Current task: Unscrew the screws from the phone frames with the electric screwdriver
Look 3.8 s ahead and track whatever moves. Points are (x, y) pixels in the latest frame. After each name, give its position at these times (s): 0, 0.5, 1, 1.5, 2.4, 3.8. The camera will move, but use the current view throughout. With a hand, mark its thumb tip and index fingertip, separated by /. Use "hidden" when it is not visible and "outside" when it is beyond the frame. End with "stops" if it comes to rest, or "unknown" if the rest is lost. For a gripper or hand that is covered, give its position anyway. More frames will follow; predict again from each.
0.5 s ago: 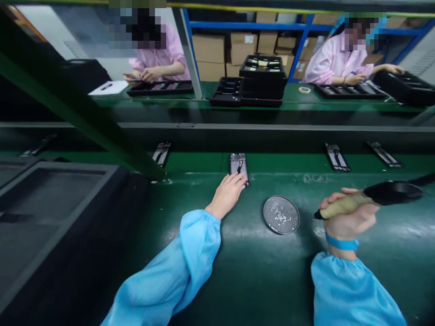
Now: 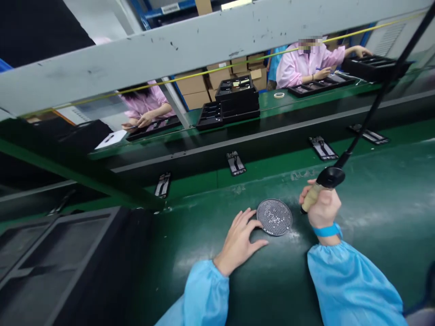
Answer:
round screw tray: (274, 217) (262, 228) (264, 226) (264, 201) stops
left hand: (265, 234)/(261, 220) (259, 252)/(253, 246) (263, 241)/(255, 235) (263, 222)/(257, 217) (265, 220)/(258, 214) (262, 198)/(264, 199)

